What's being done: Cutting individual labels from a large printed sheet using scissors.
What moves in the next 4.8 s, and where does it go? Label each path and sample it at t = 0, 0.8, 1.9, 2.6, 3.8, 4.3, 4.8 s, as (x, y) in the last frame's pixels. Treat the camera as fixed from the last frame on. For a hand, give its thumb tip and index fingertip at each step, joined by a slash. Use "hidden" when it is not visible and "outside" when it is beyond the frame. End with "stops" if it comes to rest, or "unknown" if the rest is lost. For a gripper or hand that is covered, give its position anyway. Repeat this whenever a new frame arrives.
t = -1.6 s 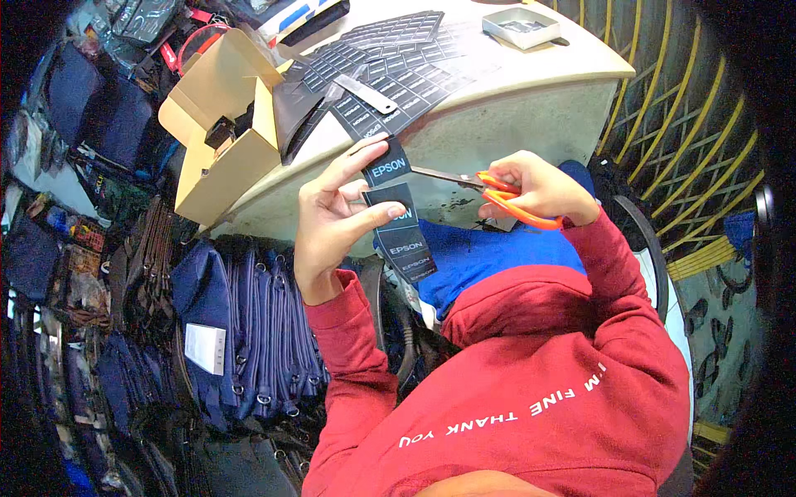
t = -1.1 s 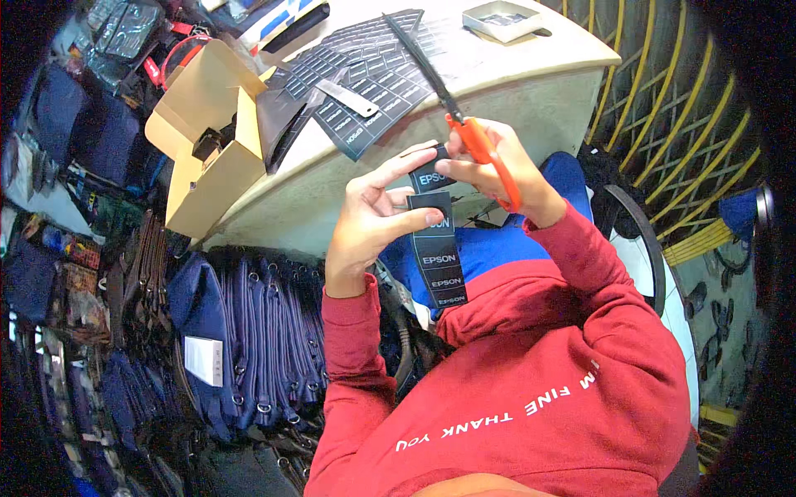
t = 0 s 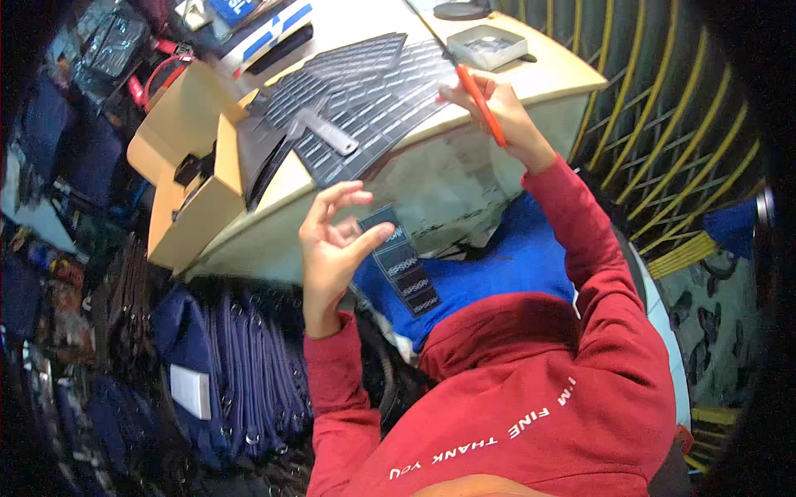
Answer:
orange-handled scissors: (463, 75) (405, 157) (470, 182) stops
black EPSON label strip: (400, 261) (389, 216) (377, 196) (394, 203) stops
left hand: (391, 229)/(360, 183) (392, 216)/(372, 177) (385, 205)/(364, 156) (399, 217)/(386, 164) (397, 220)/(386, 168) (396, 222)/(385, 169) (395, 227)/(382, 169)
right hand: (448, 95)/(452, 92) (400, 187)/(406, 177) (492, 197)/(486, 194) (482, 194)/(494, 197) stops

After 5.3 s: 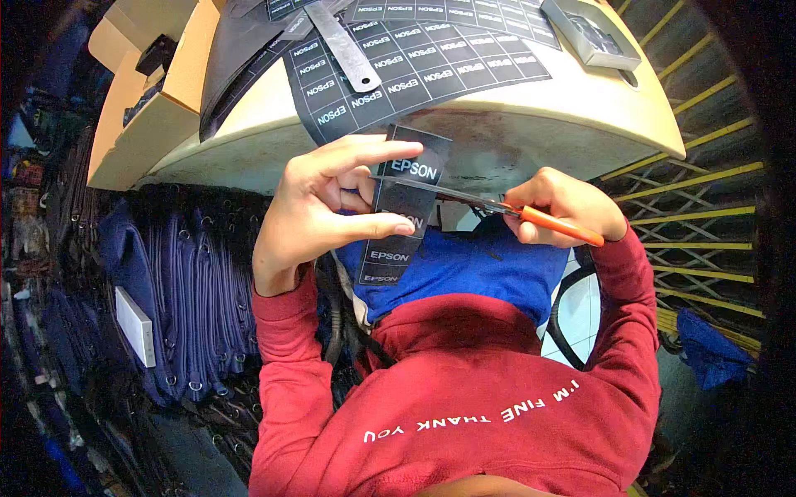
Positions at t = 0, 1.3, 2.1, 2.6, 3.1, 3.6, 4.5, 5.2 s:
orange-handled scissors: (507, 209) (581, 206) (612, 190) (603, 199) (603, 205) (617, 208) (613, 167) (582, 229)
black EPSON label strip: (400, 217) (576, 80) (577, 31) (554, 146) (591, 85) (585, 72) (535, 165) (493, 199)
single black EPSON label: (417, 158) (587, 15) (595, 110) (591, 112) hidden hidden hidden hidden
left hand: (396, 232)/(405, 148) (581, 54)/(582, 15) (592, 16)/outside (570, 133)/(590, 109) (605, 54)/(609, 45) (595, 63)/(596, 17) (536, 179)/(536, 124) (493, 215)/(498, 147)
right hand: (512, 240)/(533, 227) (581, 219)/(560, 236) (612, 216)/(583, 207) (584, 204)/(580, 211) (581, 209)/(581, 217) (589, 218)/(586, 220) (610, 206)/(573, 175) (596, 273)/(572, 232)

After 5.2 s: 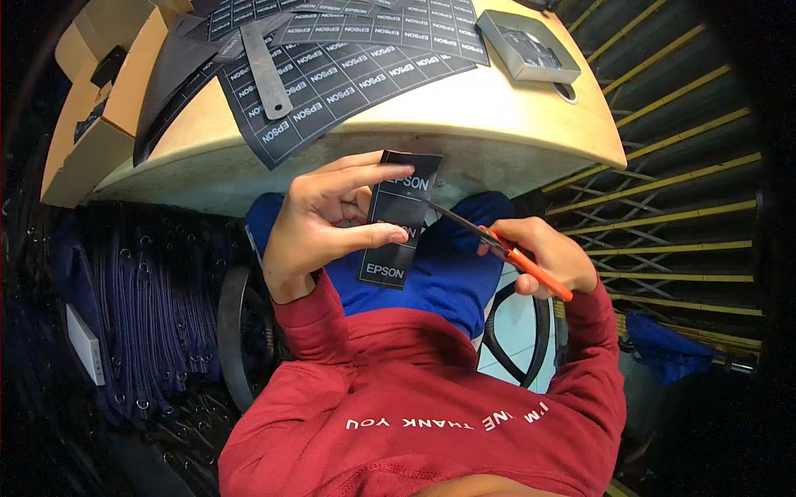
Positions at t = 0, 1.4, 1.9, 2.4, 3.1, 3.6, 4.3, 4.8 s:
orange-handled scissors: (500, 246) (490, 249) (490, 252) stops
black EPSON label strip: (397, 221) (395, 239) (395, 241) (395, 244) (394, 246) stops
left hand: (398, 237)/(403, 169) (393, 261)/(404, 188) (396, 258)/(410, 187) (396, 262)/(411, 192) (394, 265)/(412, 197) (393, 265)/(411, 198) stops
right hand: (512, 291)/(492, 249) (503, 290)/(487, 264) (521, 299)/(484, 266) (527, 299)/(486, 267) (522, 301)/(485, 265) (526, 300)/(485, 267) (482, 282)/(498, 268) (483, 283)/(499, 271)

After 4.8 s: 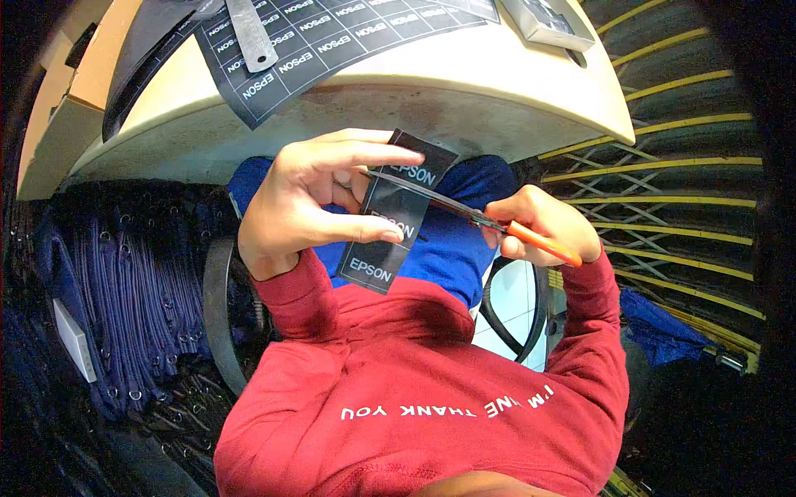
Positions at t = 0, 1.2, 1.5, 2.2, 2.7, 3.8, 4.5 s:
orange-handled scissors: (495, 224) (493, 221) (523, 207) (576, 77) (603, 38) (512, 188) (519, 238)
black EPSON label strip: (391, 216) (384, 236) (383, 216) (430, 217) (432, 210) (430, 146) (436, 187)
single black EPSON label: hidden (420, 155) (407, 117) (525, 73) hidden hidden hidden
left hand: (391, 239)/(411, 159) (386, 245)/(405, 153) (397, 213)/(403, 110) (445, 210)/(460, 121) (434, 199)/(422, 166) (424, 189)/(423, 109) (418, 230)/(436, 142)
right hand: (493, 254)/(506, 241) (491, 253)/(513, 240) (512, 237)/(520, 231) (538, 86)/(541, 75) (586, 46)/(582, 45) (487, 227)/(492, 188) (552, 292)/(498, 247)

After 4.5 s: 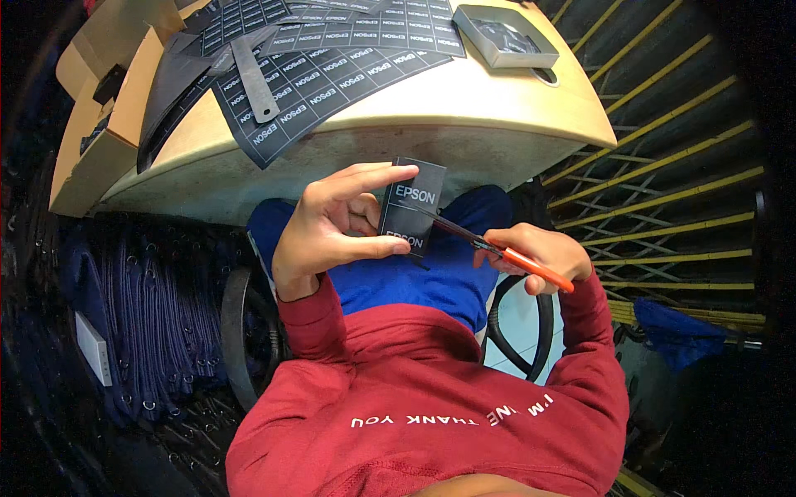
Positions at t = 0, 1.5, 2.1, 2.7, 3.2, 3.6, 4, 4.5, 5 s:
black EPSON label strip: (410, 209) (417, 222) (417, 223) (417, 223) (417, 225) (416, 225) stops
left hand: (399, 247)/(407, 170) (402, 268)/(417, 187) (404, 262)/(421, 188) (402, 258)/(420, 187) (404, 261)/(422, 189) (401, 272)/(417, 193) (401, 262)/(418, 190) stops
right hand: (528, 293)/(484, 264) (525, 293)/(480, 269) (530, 291)/(481, 270) (528, 291)/(479, 270) (524, 290)/(481, 270) (497, 286)/(486, 271) (488, 276)/(490, 274) (486, 276)/(495, 274) (493, 276)/(493, 273)

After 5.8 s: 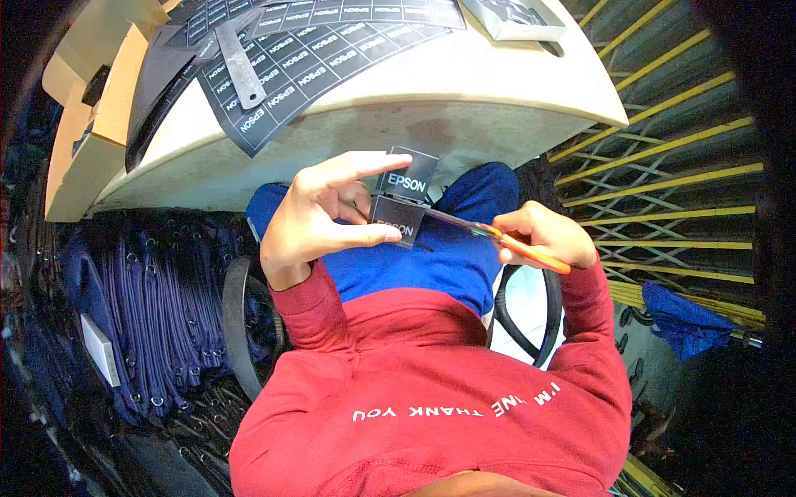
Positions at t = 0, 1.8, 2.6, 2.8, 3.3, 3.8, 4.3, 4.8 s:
orange-handled scissors: (490, 231) (480, 220) (500, 151) (513, 142) (532, 132) (590, 163) (569, 161) (552, 161)
large black EPSON label sheet: (308, 68) (303, 77) (318, 69) (334, 71) (394, 106) outside outside (279, 28)
left hand: (393, 237)/(405, 162) (424, 70)/(387, 30) (391, 92)/(401, 70) (384, 112)/(396, 90) (415, 197)/(432, 183) outside outside outside
right hand: (495, 260)/(508, 251) (486, 240)/(472, 246) (486, 174)/(475, 172) (504, 157)/(485, 154) (490, 149)/(503, 152) (549, 157)/(560, 161) (534, 162)/(535, 168) (522, 164)/(523, 175)

